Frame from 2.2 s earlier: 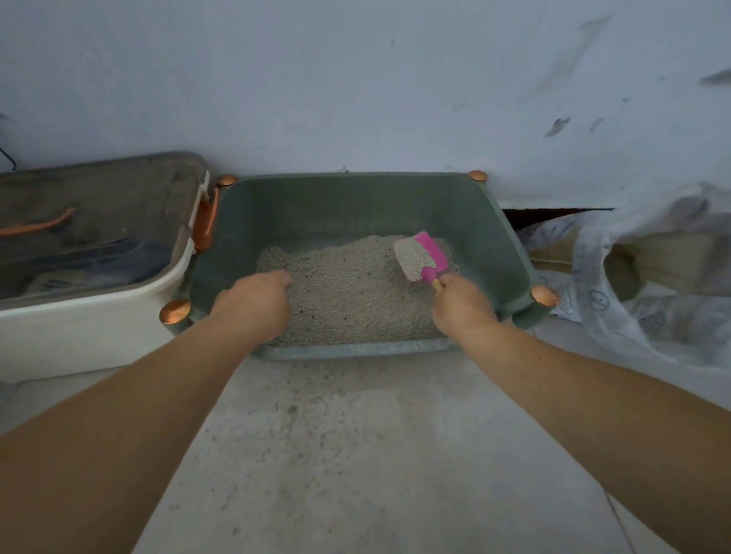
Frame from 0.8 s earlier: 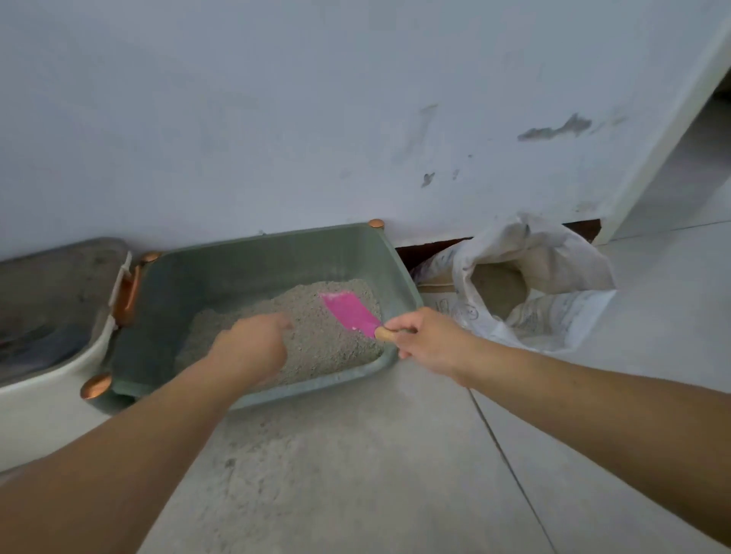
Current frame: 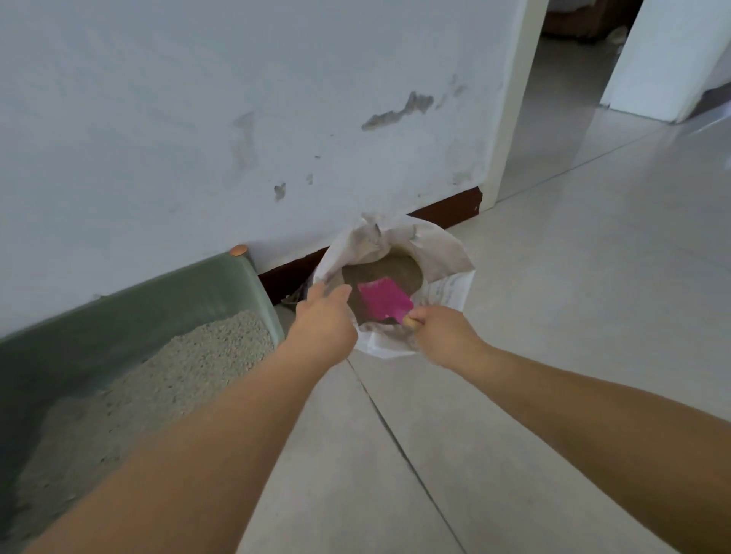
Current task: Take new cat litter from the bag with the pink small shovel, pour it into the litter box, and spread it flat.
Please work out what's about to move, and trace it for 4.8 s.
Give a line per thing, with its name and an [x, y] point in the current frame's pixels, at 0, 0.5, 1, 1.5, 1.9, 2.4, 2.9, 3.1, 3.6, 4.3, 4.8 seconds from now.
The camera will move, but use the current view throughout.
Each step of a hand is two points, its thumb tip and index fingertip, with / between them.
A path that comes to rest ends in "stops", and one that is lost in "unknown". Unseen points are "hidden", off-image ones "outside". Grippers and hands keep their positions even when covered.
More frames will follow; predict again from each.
small pink shovel with wooden handle: [393, 307] [363, 308] [361, 309] [387, 299] [404, 315] [278, 354] [272, 337] [245, 350] [200, 385] [127, 408] [159, 392]
left hand: [335, 319]/[346, 282] [326, 304]/[331, 269] [330, 309]/[336, 275] [332, 312]/[342, 286] [314, 336]/[325, 306] [130, 374]/[156, 336] [39, 451]/[49, 415] [42, 451]/[53, 418] outside/[20, 421] outside/[4, 444] outside/[23, 447]
right hand: [412, 323]/[408, 336] [376, 312]/[379, 318] [371, 307]/[371, 315] [403, 305]/[404, 304] [430, 326]/[429, 331] [311, 360]/[318, 375] [280, 348]/[285, 365] [252, 357]/[258, 372] [214, 384]/[211, 399] [146, 408]/[138, 419] [178, 399]/[167, 405]

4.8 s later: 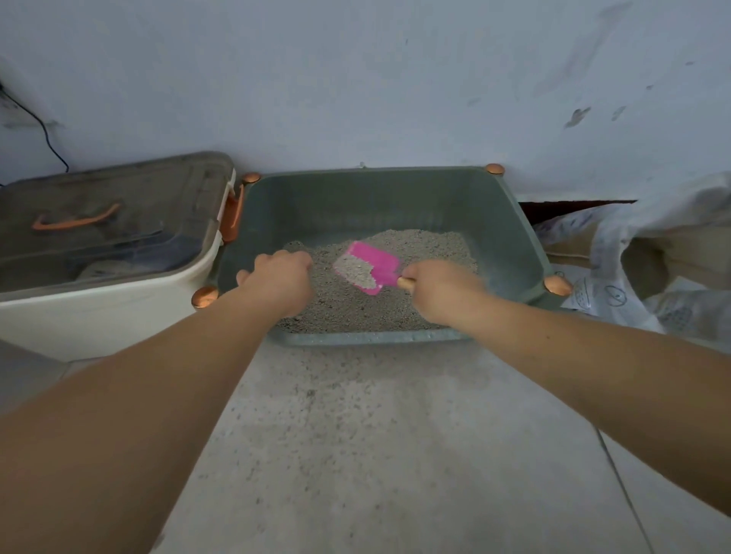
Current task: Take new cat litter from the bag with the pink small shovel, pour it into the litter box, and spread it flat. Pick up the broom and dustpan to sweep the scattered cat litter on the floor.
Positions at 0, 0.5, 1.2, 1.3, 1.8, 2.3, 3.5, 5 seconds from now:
small pink shovel with wooden handle: [382, 272] [431, 265] [484, 237] [498, 233] [695, 276] [657, 274] [625, 279] [625, 279]
left hand: [295, 279]/[307, 264] [306, 279]/[322, 260] [343, 277]/[363, 253] [365, 275]/[383, 249] [580, 287]/[599, 272] [619, 294]/[627, 263] unknown
right hand: [425, 285]/[407, 285] [480, 282]/[461, 282] [531, 247]/[508, 221] [553, 255]/[532, 223] [730, 323]/[718, 324] [671, 295]/[654, 295] unknown

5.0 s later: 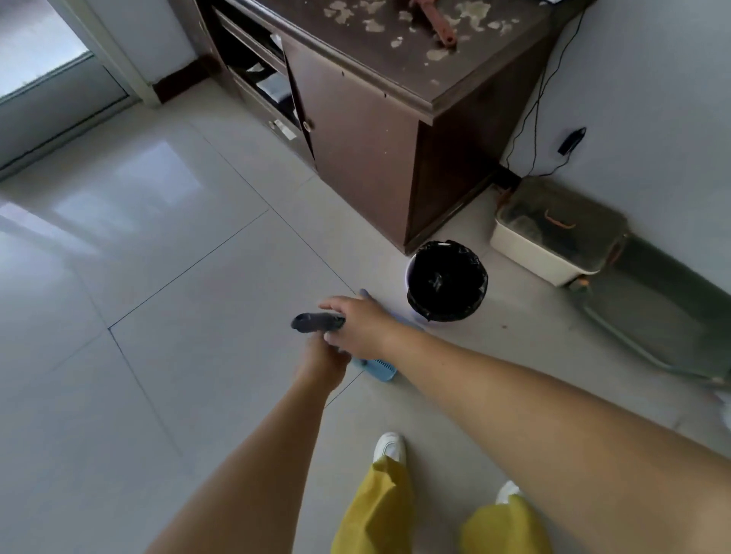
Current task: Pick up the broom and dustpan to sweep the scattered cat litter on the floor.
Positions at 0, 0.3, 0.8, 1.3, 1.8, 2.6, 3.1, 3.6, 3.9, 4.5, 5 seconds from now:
blue-gray broom: [329, 322] [360, 325] [492, 368] [663, 362] [619, 361] [592, 395] [626, 419] [588, 360] [619, 399] [627, 408] [667, 468]
blue long-handled dustpan: [375, 366] [378, 371] [487, 414] [557, 423] [532, 406] [513, 398] [518, 394] [526, 376] [557, 376] [579, 401] [590, 413]
left hand: [343, 345]/[343, 336] [369, 338]/[372, 336] [494, 380]/[494, 389] [552, 400]/[556, 406] [528, 385]/[527, 389] [506, 386]/[502, 386] [511, 374]/[512, 376] [519, 362]/[521, 365] [549, 368]/[553, 371] [575, 383]/[579, 385] [593, 395]/[596, 395]
right hand: [330, 327]/[316, 305] [347, 321]/[359, 319] [509, 356]/[521, 364] outside [688, 408]/[679, 384] [676, 469]/[642, 443] [708, 519]/[678, 496] [636, 412]/[623, 398] [670, 473]/[652, 453] [670, 478]/[651, 454] outside/[689, 534]

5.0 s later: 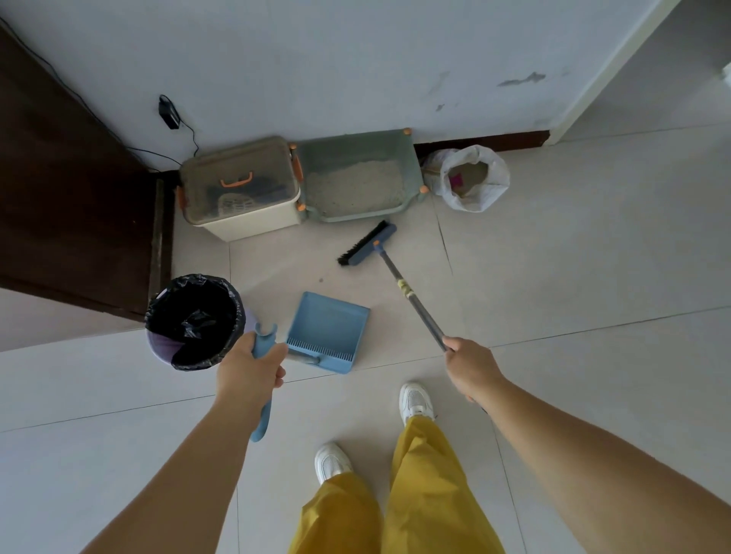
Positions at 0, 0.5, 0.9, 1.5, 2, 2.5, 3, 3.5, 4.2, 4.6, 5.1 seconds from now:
blue-gray broom: [412, 299] [421, 291] [432, 271] [468, 297] [528, 268] [478, 288] [455, 255] [440, 266] [412, 294] [443, 292] [428, 257]
blue long-handled dustpan: [326, 335] [345, 331] [358, 325] [365, 342] [375, 316] [380, 302] [375, 307] [359, 335] [361, 346] [384, 354] [350, 327]
left hand: [281, 344]/[280, 344] [297, 342]/[299, 342] [312, 334]/[308, 337] [321, 335]/[318, 338] [328, 324]/[325, 326] [340, 305]/[338, 306] [317, 317]/[315, 320] [302, 342]/[300, 341] [302, 351]/[301, 346] [313, 348]/[312, 347] [313, 328]/[308, 327]
right hand: [454, 347]/[445, 333] [454, 333]/[446, 321] [451, 315]/[442, 303] [507, 359]/[493, 351] [566, 304]/[565, 305] [510, 343]/[502, 336] [503, 285]/[493, 283] [508, 305]/[487, 292] [460, 309]/[459, 317] [507, 319]/[493, 321] [495, 287]/[481, 286]

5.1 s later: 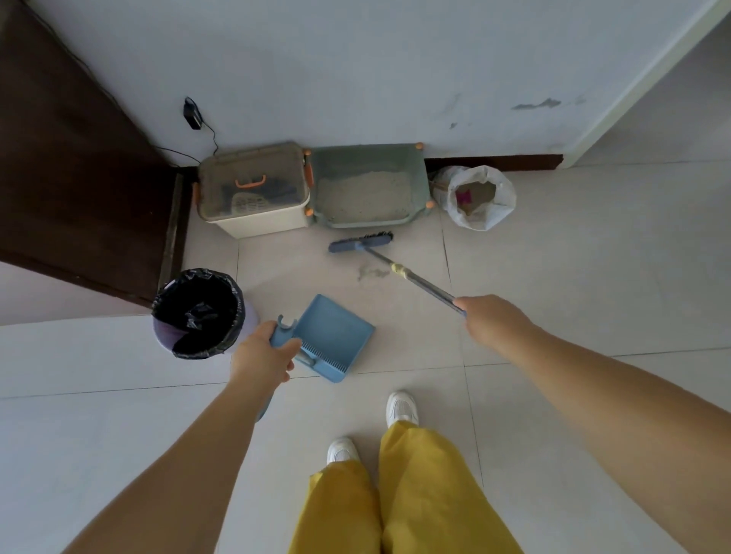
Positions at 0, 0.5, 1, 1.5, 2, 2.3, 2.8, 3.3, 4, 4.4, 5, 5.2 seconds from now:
blue-gray broom: [413, 278] [440, 317] [420, 327] [422, 338] [400, 357] [391, 382] [381, 374] [379, 372] [370, 401] [373, 368] [347, 298] [321, 311]
blue long-handled dustpan: [329, 339] [349, 318] [348, 321] [343, 337] [324, 365] [319, 367] [304, 393] [296, 404] [284, 416] [275, 432] [193, 444] [137, 479]
left hand: [294, 337]/[290, 335] [305, 307]/[302, 306] [306, 298]/[307, 295] [294, 321]/[290, 318] [273, 346]/[272, 346] [268, 351]/[267, 349] [243, 381]/[243, 379] [224, 399]/[225, 398] [240, 407]/[239, 400] [229, 398]/[226, 397] outside/[1, 419] outside
right hand: [474, 314]/[462, 310] [512, 373]/[497, 367] [457, 383]/[451, 378] [483, 400]/[470, 375] [435, 408]/[431, 405] [462, 440]/[444, 418] [422, 426]/[415, 423] [439, 416]/[434, 423] [433, 461]/[420, 434] [416, 412]/[412, 401] [392, 302]/[385, 302] [361, 308]/[357, 315]

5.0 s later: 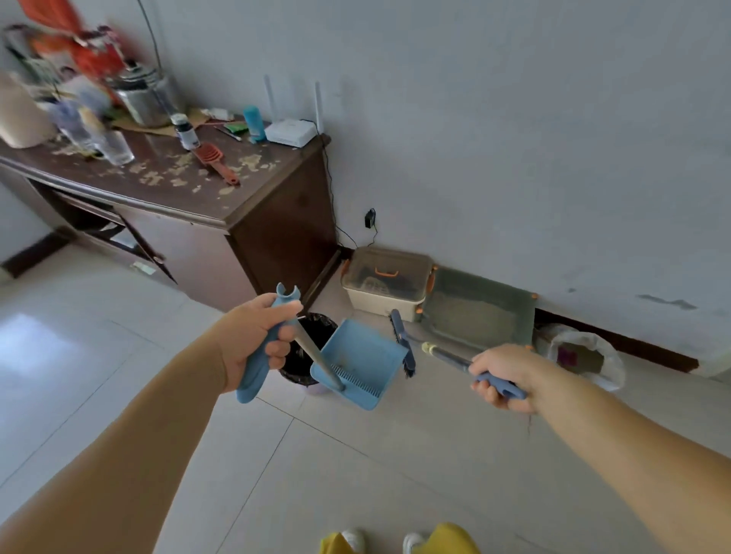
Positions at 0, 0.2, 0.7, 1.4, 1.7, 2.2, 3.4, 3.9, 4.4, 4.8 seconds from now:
blue-gray broom: [443, 355] [425, 353] [396, 359] [391, 371] [398, 365] [402, 353] [471, 380] [405, 413] [318, 415] [258, 382]
blue long-handled dustpan: [355, 366] [336, 361] [287, 332] [294, 335] [302, 324] [305, 319] [421, 422] [360, 421] [304, 458] [259, 420]
left hand: [305, 303]/[304, 311] [284, 294]/[285, 302] [306, 340]/[306, 334] [328, 433]/[332, 416] [323, 457]/[333, 440] [337, 447]/[347, 426] [434, 400]/[434, 391] [398, 439]/[403, 422] [311, 418]/[313, 405] [244, 402]/[250, 374]
right hand: [473, 369]/[467, 371] [451, 363]/[446, 368] [407, 358]/[404, 358] [405, 374]/[401, 373] [409, 369]/[407, 368] [418, 358]/[413, 359] [500, 382]/[500, 387] [395, 413]/[402, 415] [314, 371]/[327, 390] [335, 376]/[339, 381]

